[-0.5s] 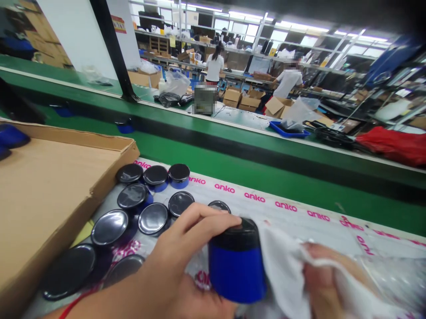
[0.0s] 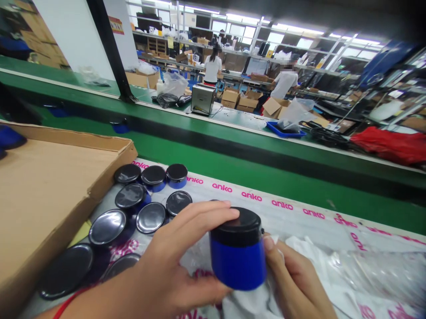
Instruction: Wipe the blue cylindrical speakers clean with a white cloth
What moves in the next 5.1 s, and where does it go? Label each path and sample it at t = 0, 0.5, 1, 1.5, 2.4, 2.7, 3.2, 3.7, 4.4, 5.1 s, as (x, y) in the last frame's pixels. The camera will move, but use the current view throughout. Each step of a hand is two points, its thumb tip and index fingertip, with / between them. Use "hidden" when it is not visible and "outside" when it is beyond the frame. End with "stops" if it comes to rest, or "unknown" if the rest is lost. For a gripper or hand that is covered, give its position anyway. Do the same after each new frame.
blue cylindrical speaker: (238, 249) (224, 260) (230, 254) (213, 229) (252, 281) (241, 265) (235, 260) (243, 273) (239, 269) (244, 285)
white cloth: (266, 300) (242, 284) (230, 289) (227, 314) stops
left hand: (226, 273)/(239, 219) (210, 262)/(241, 237) (224, 278)/(251, 242) (218, 249)/(202, 202) (212, 274)/(253, 247) (220, 264)/(244, 230) (204, 264)/(236, 232) (213, 278)/(237, 235) (209, 268)/(247, 235) (208, 280)/(249, 240)
right hand: (257, 236)/(249, 262) (226, 298)/(246, 227) (238, 259)/(228, 226) (242, 265)/(230, 220) (298, 229)/(234, 223) (290, 228)/(236, 218) (259, 252)/(239, 216) (265, 253)/(245, 259) (265, 283)/(248, 221) (265, 257)/(226, 227)

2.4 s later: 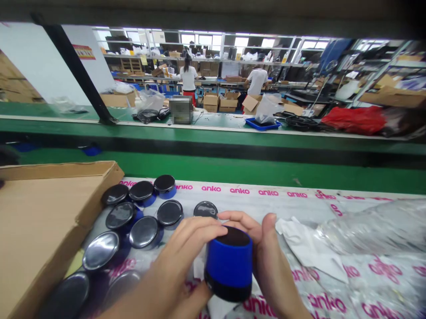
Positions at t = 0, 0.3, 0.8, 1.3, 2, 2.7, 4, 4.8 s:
blue cylindrical speaker: (229, 263) (215, 251) (202, 246) (210, 256) (205, 252) (214, 265) (231, 204) (197, 151)
left hand: (202, 269)/(230, 235) (206, 258)/(219, 222) (191, 261)/(209, 225) (202, 272)/(211, 227) (197, 264)/(220, 225) (200, 276)/(224, 229) (191, 219)/(194, 201) (164, 214)/(174, 211)
right hand: (267, 211)/(218, 219) (261, 211)/(218, 214) (231, 238)/(220, 211) (240, 237)/(225, 247) (237, 261)/(225, 214) (239, 241)/(209, 224) (233, 209)/(240, 190) (196, 169)/(197, 161)

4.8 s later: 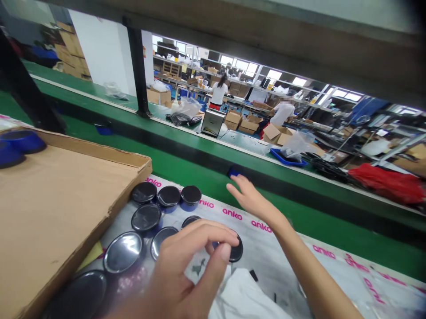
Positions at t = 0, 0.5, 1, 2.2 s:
blue cylindrical speaker: (234, 249) (257, 280) (269, 314) (253, 258)
left hand: (221, 244)/(239, 247) (226, 291)/(252, 227) (239, 304)/(274, 267) (265, 299)/(247, 239)
right hand: (226, 189)/(227, 179) (253, 301)/(268, 226) outside/(283, 282) outside

